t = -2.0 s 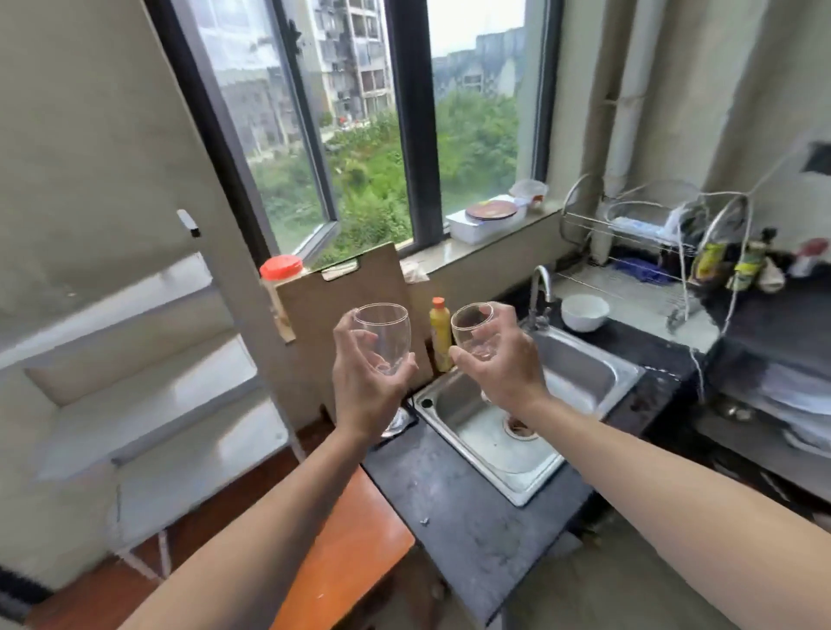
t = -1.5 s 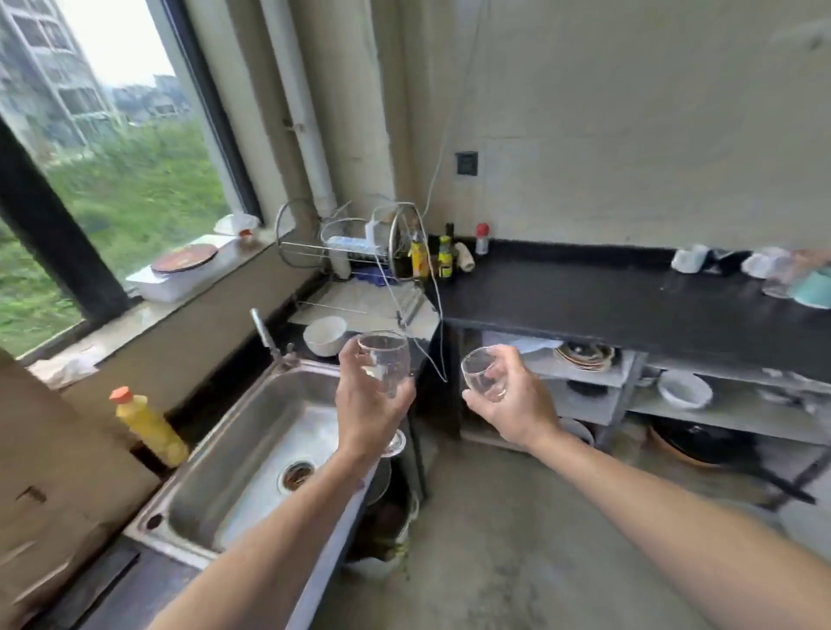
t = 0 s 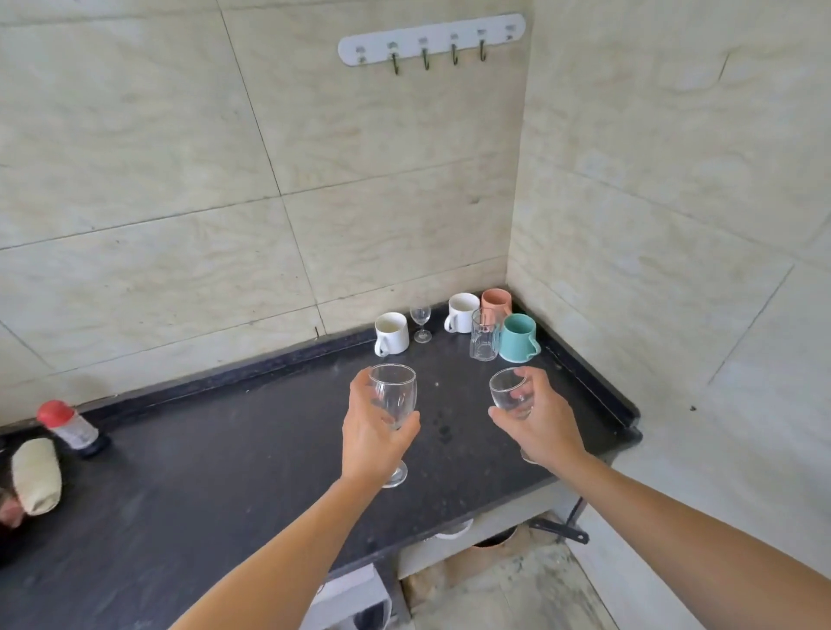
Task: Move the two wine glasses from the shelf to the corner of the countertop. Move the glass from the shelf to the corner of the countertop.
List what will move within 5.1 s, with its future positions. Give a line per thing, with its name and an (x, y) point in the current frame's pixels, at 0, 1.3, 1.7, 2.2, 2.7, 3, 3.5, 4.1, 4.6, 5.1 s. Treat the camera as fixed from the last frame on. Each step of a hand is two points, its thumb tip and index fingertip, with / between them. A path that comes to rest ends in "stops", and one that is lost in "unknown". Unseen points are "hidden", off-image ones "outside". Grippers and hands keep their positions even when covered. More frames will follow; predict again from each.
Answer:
larger clear wine glass: (393, 413) (397, 342) (396, 350) stops
smaller clear wine glass: (514, 403) (431, 328) stops
left hand: (417, 415)/(384, 374) (410, 340)/(386, 323) (402, 355)/(381, 343) (317, 434)/(307, 434) outside unknown
right hand: (490, 411)/(512, 377) (420, 335)/(431, 317) (432, 357)/(442, 343) (357, 398)/(349, 388) outside unknown

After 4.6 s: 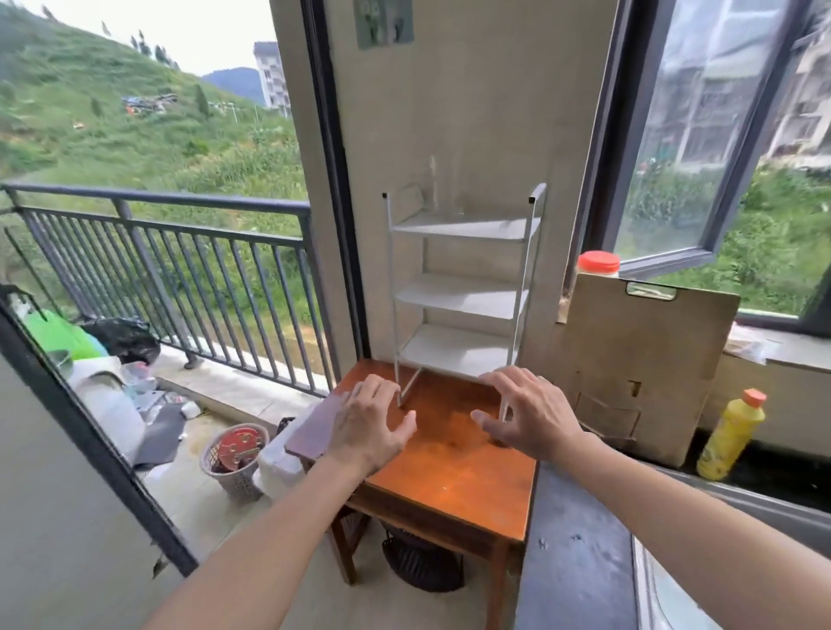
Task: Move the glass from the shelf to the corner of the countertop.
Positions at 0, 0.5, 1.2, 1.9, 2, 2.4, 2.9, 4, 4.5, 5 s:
tall clear glass with handle: (447, 186) (447, 186) (447, 186) (434, 184) (434, 182) (515, 273) outside hidden hidden hidden
left hand: (412, 413)/(397, 396) (427, 251)/(414, 241) (458, 170)/(434, 162) (447, 172)/(420, 179) (447, 173)/(420, 178) (531, 266)/(509, 243) outside unknown
right hand: (475, 414)/(484, 381) (453, 264)/(465, 244) (454, 219)/(474, 230) (461, 226)/(477, 227) (462, 230)/(477, 231) (589, 351)/(605, 352) outside unknown

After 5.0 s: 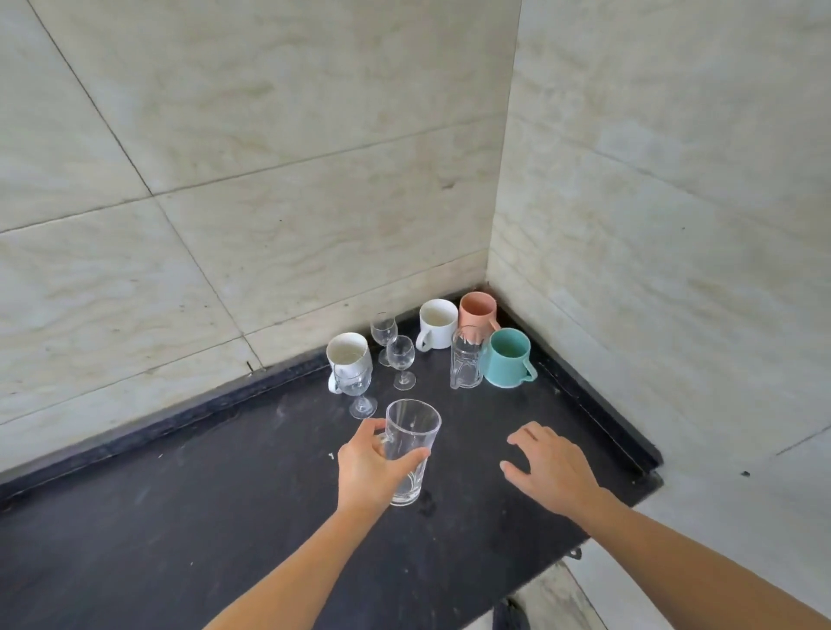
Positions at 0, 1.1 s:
tall clear glass with handle: (409, 451) (416, 400)
left hand: (427, 453)/(394, 429) (432, 410)/(403, 394)
right hand: (502, 462)/(509, 441) (477, 448)/(476, 423)

